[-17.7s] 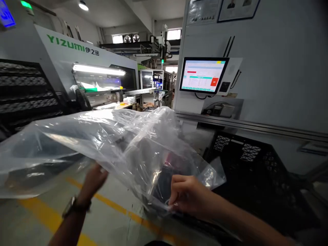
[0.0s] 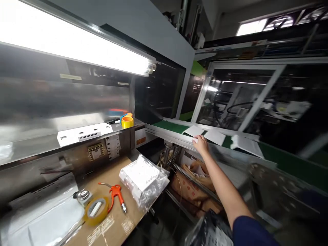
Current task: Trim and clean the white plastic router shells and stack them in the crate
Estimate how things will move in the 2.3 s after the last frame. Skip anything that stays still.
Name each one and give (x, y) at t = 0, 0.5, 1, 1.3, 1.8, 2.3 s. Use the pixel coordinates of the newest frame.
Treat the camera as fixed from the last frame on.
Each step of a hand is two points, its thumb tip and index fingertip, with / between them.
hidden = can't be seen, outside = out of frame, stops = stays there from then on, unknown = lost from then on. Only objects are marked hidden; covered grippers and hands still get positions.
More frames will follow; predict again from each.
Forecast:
white plastic router shell: (194, 131) (193, 128) (157, 133) (100, 186) (53, 227) (31, 235)
right hand: (193, 141)/(194, 138) (186, 129)/(189, 129) (176, 136)/(173, 131) (135, 173)/(126, 172) (109, 193)/(99, 189) (100, 194)/(96, 186)

